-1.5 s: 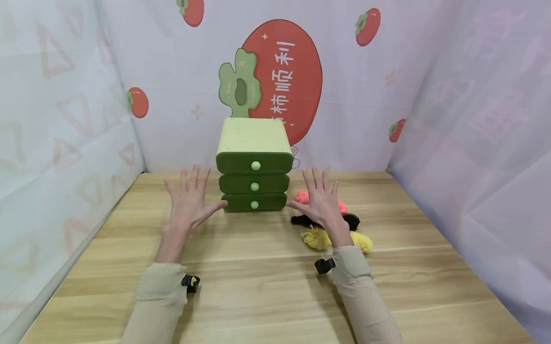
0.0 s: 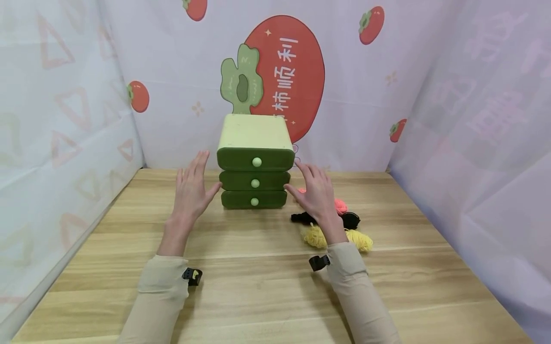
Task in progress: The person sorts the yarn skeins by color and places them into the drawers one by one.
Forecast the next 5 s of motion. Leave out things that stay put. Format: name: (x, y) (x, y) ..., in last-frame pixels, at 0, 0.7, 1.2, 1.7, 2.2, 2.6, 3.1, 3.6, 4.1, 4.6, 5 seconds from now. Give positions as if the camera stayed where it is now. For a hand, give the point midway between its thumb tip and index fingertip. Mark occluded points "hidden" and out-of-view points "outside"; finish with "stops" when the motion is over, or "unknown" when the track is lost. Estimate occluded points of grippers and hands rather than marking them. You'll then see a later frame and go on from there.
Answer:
top green drawer: (256, 160) (256, 160) (256, 160) (256, 160) (257, 160) (256, 162) (256, 168) stops
left hand: (213, 168) (217, 166) (224, 159) stops
right hand: (290, 174) (269, 167) (258, 164) (255, 164) (256, 164) (256, 166) (256, 171) (257, 175) (266, 172) (293, 164) (302, 164)

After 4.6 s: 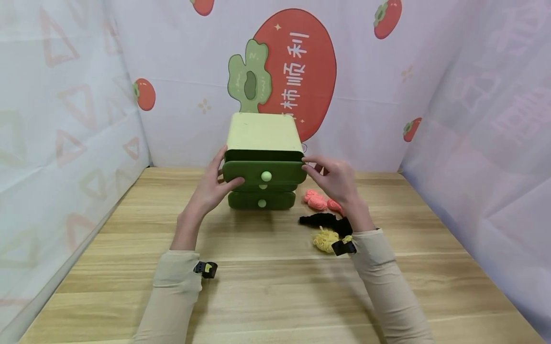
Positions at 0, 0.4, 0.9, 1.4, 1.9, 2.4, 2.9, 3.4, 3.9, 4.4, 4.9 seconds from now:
coral pink yarn skein: (315, 200) (315, 200) (315, 200) (315, 200) (316, 200) (316, 201) (316, 191) (319, 162) (305, 143) (280, 139) (255, 147)
right hand: (303, 167) (312, 166) (313, 177) (313, 192) (316, 201) (320, 202) (321, 192) (326, 164) (316, 144) (291, 140) (265, 144)

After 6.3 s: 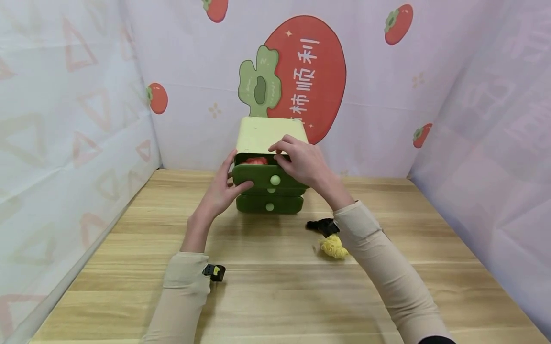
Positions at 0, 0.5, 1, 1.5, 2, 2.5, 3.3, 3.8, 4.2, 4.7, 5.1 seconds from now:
coral pink yarn skein: (349, 211) (349, 211) (349, 211) (349, 211) (349, 211) (349, 211) (349, 211) (349, 211) (348, 210) (347, 208) (345, 198)
right hand: (273, 155) (288, 152) (301, 153) (321, 154) (332, 170) (335, 184) (340, 198) (343, 205) (344, 209) (344, 204) (343, 194)

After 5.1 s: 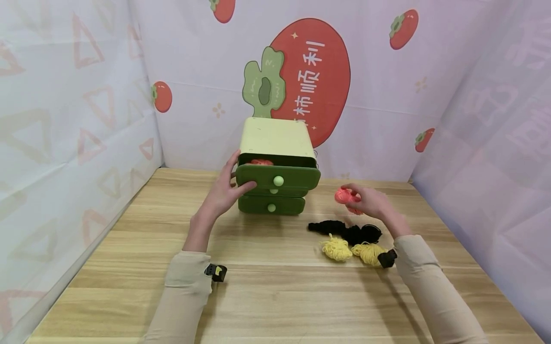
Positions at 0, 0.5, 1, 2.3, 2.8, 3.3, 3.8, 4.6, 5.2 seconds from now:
coral pink yarn skein: (349, 200) (343, 183) (337, 171) (293, 158) (291, 163) (285, 165) (285, 165) (285, 165) hidden
right hand: (345, 197) (340, 183) (334, 170) (293, 157) (289, 164) (291, 165) (284, 177) (275, 183) (273, 174)

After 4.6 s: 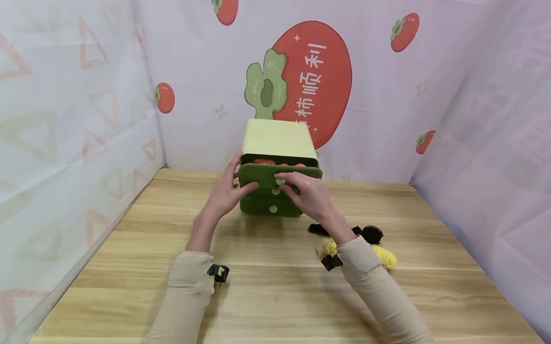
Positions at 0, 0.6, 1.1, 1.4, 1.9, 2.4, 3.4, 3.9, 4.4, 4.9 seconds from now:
top green drawer: (280, 178) (279, 168) stops
right hand: (278, 183) (276, 175) (275, 170) (276, 170) (272, 185) (275, 190) (276, 192) (277, 197) (277, 202) (277, 204)

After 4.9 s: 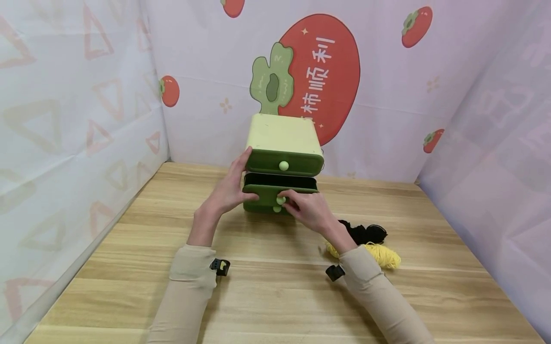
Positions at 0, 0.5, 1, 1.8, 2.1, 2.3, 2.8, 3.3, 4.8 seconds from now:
black yarn skein: (343, 226) (343, 226) (343, 226) (343, 226) (343, 226) (343, 226) (343, 226) (344, 235) (349, 206)
right hand: (281, 202) (283, 202) (296, 202) (319, 207) (327, 208) (331, 209) (337, 216) (336, 227) (340, 199)

